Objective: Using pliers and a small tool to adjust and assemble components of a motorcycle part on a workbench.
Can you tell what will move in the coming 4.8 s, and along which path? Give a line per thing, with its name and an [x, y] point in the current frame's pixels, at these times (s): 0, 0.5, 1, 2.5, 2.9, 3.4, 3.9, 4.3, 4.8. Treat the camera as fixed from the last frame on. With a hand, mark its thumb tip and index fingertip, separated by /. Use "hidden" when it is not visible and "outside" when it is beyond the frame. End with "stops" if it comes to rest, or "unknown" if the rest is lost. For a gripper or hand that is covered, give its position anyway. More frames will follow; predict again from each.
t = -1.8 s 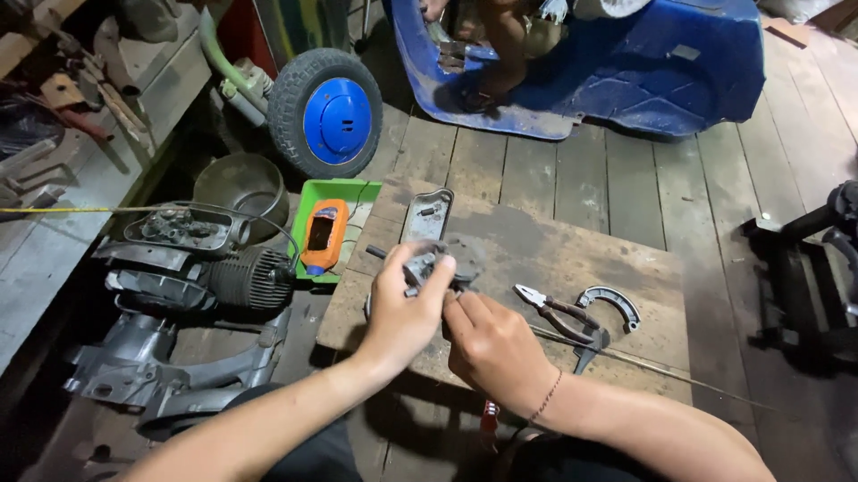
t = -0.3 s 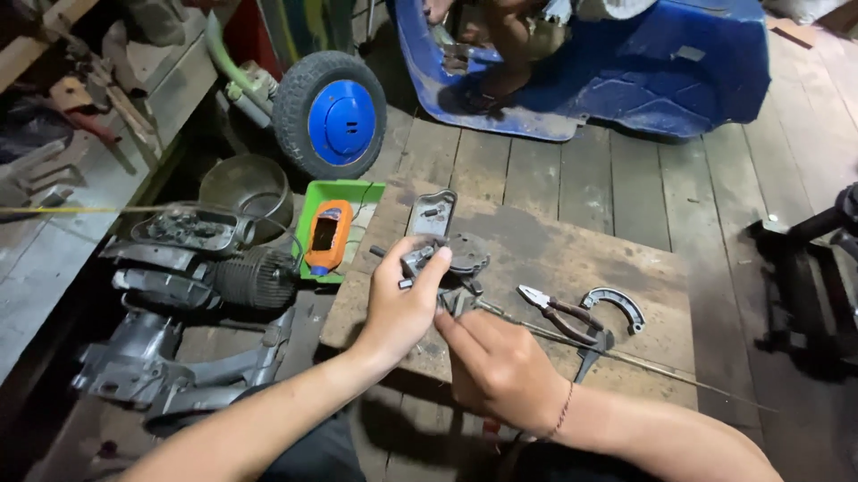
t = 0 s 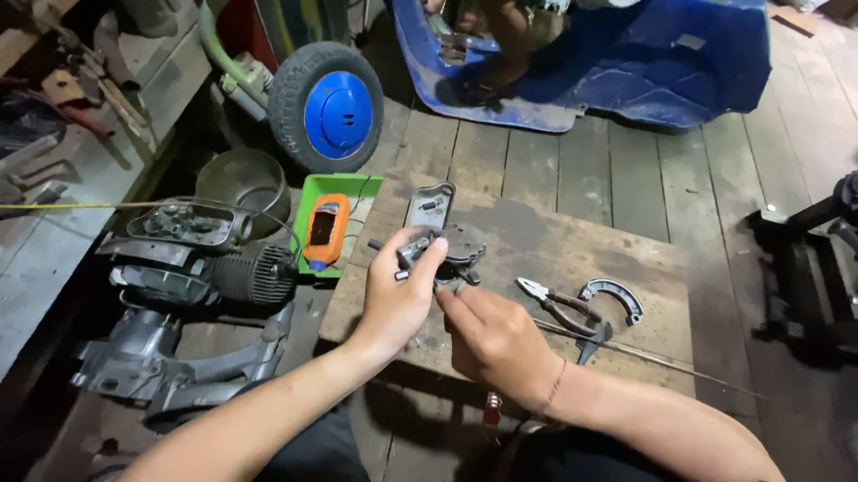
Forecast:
left hand: [440, 240]/[440, 228] [442, 241]/[440, 228] [440, 245]/[439, 234] [439, 245]/[436, 235] [438, 245]/[444, 239] [416, 234]/[417, 233] [412, 225]/[416, 224] [412, 231]/[423, 224] [420, 235]/[428, 230]
right hand: [469, 313]/[440, 295] [474, 317]/[447, 294] [476, 316]/[450, 296] [462, 314]/[444, 303] [457, 311]/[441, 297] [437, 300]/[416, 293] [444, 305]/[432, 283] [460, 301]/[441, 280] [446, 327]/[433, 297]

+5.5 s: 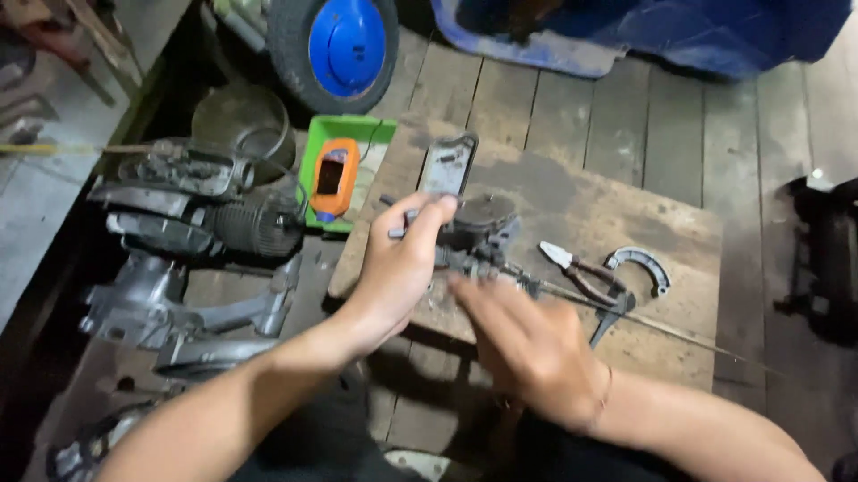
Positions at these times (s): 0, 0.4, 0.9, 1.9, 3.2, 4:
grey metal gear selector assembly: [464, 225] [470, 225] [434, 204] [471, 226] [452, 218] [443, 224]
small thin wire brush: hidden [467, 259] hidden hidden [545, 285] [521, 236]
left hand: [447, 202]/[442, 196] [452, 203]/[460, 191] [409, 180]/[417, 197] [459, 212]/[459, 205] [433, 209]/[442, 197] [417, 201]/[413, 195]
right hand: [472, 314]/[460, 280] [483, 293]/[471, 265] [498, 342]/[471, 308] [491, 290]/[471, 265] [506, 288]/[500, 284] [554, 236]/[554, 226]

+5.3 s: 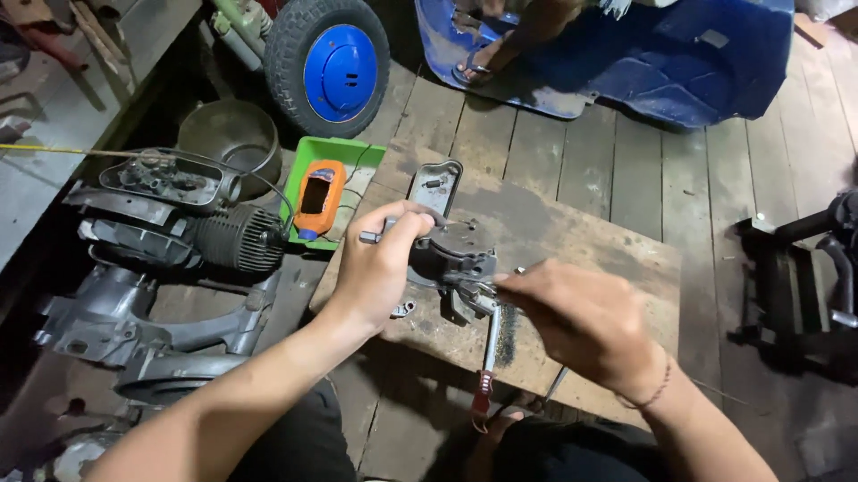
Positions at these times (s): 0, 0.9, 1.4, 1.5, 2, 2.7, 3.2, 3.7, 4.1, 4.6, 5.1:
small thin wire brush: [477, 278] [462, 313] [471, 315] [462, 312] [472, 313] [475, 323] [469, 316] stops
left hand: [422, 218]/[437, 235] [437, 239]/[446, 256] [422, 228]/[435, 249] [432, 235]/[445, 254] [427, 228]/[439, 245] [427, 237]/[438, 246] [427, 234]/[439, 247] [425, 230]/[437, 242] [411, 218]/[429, 239] [409, 219]/[427, 239] [412, 223]/[434, 239]
right hand: [510, 299]/[500, 282] [501, 329]/[476, 322] [495, 342]/[515, 357] [492, 335]/[481, 336] [499, 339]/[485, 320] [501, 356]/[492, 339] [485, 342]/[511, 361] [477, 343]/[492, 354] [481, 334]/[506, 352] [471, 354]/[473, 354] [480, 350]/[493, 354]

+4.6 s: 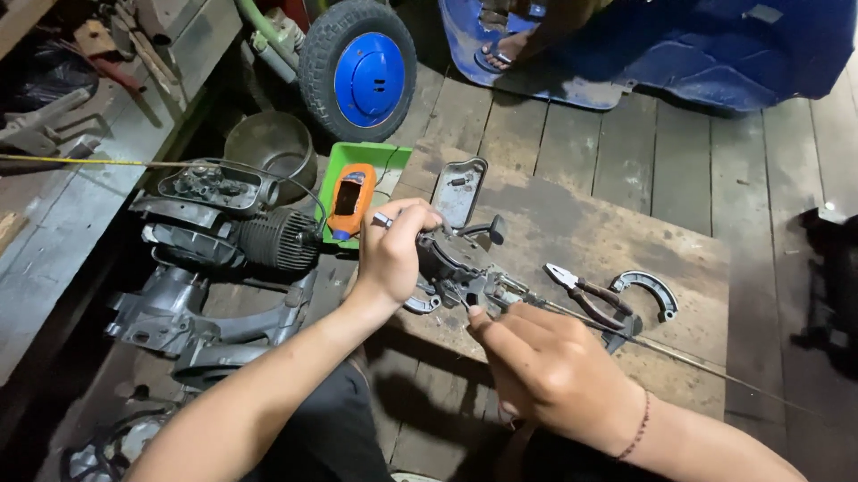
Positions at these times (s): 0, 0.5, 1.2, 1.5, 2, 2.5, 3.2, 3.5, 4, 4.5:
grey metal gear selector assembly: [448, 257] [450, 261] [451, 273] [450, 276] [438, 272] [435, 268] [422, 258] [421, 262] [436, 262] [434, 236]
small thin wire brush: [465, 303] [470, 302] [462, 312] [460, 317] [512, 296] [498, 282] [489, 291] [512, 258] [467, 264] [495, 257]
left hand: [424, 212]/[443, 232] [428, 217]/[451, 233] [427, 229]/[456, 250] [434, 233]/[463, 254] [414, 231]/[449, 246] [413, 226]/[447, 243] [395, 242]/[422, 233] [406, 247]/[421, 233] [423, 255]/[431, 236] [402, 205]/[431, 213]
right hand: [479, 341]/[482, 341] [486, 335]/[500, 341] [502, 361]/[481, 325] [500, 360]/[476, 331] [544, 303]/[543, 306] [538, 316]/[533, 277] [507, 315]/[511, 309] [538, 268]/[532, 258] [491, 297]/[484, 276] [520, 276]/[523, 266]

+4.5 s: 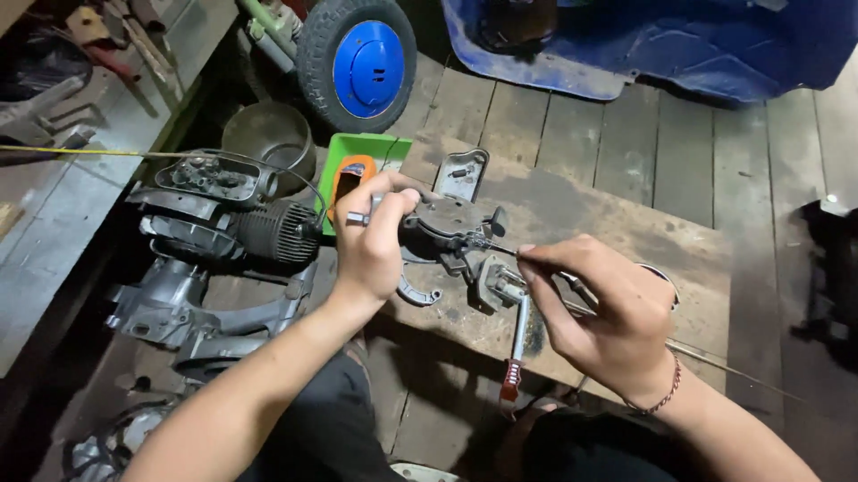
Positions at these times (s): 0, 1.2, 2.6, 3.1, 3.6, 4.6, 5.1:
grey metal gear selector assembly: [437, 228] [456, 217] [468, 231] [473, 233] [478, 235] [477, 236] [465, 224]
small thin wire brush: [500, 248] [477, 265] [451, 266] hidden hidden hidden [481, 272]
left hand: [405, 195]/[434, 204] [432, 173]/[448, 205] [423, 189]/[442, 189] [428, 185]/[469, 202] [436, 186]/[450, 192] [438, 188]/[443, 193] [420, 178]/[421, 183]
right hand: [525, 267]/[528, 257] [504, 301]/[497, 277] [464, 304]/[455, 277] [473, 291]/[464, 265] [471, 304]/[459, 274] [473, 298]/[459, 277] [486, 320]/[478, 290]

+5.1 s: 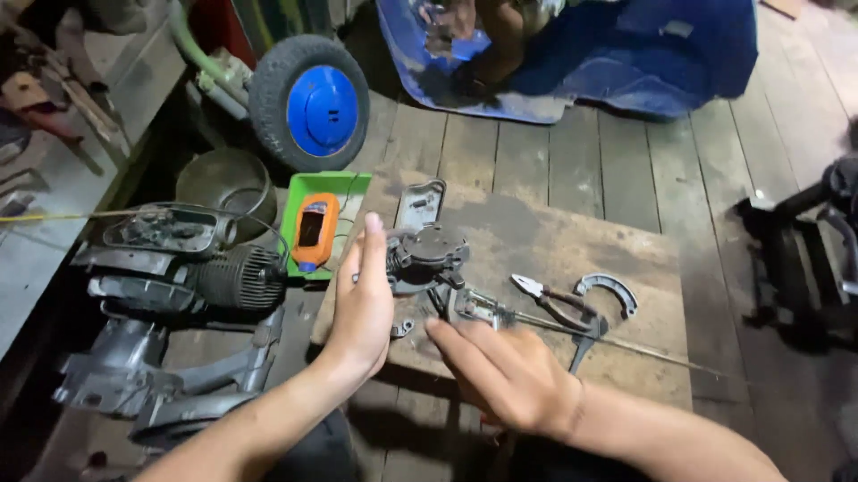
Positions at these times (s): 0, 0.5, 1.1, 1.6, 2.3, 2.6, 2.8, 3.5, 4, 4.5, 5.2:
grey metal gear selector assembly: [422, 258] [410, 255] [429, 270] [426, 270] [425, 277] [428, 276] [427, 270] [433, 274] [433, 270] stops
left hand: [371, 221]/[377, 222] [344, 224]/[356, 214] [373, 237]/[374, 241] [369, 232]/[364, 248] [368, 231]/[375, 239] [373, 229]/[374, 237] [373, 228]/[404, 240] [375, 236]/[380, 237] [376, 235]/[411, 246] [372, 229]/[363, 239] [372, 226]/[378, 235]
right hand: [448, 353]/[437, 325] [475, 360]/[452, 328] [442, 351]/[432, 320] [433, 343]/[430, 321] [439, 348]/[423, 318] [437, 336]/[424, 311] [434, 342]/[425, 312] [435, 337]/[423, 310] [444, 333]/[436, 305] [437, 337]/[431, 314] [441, 345]/[430, 317]

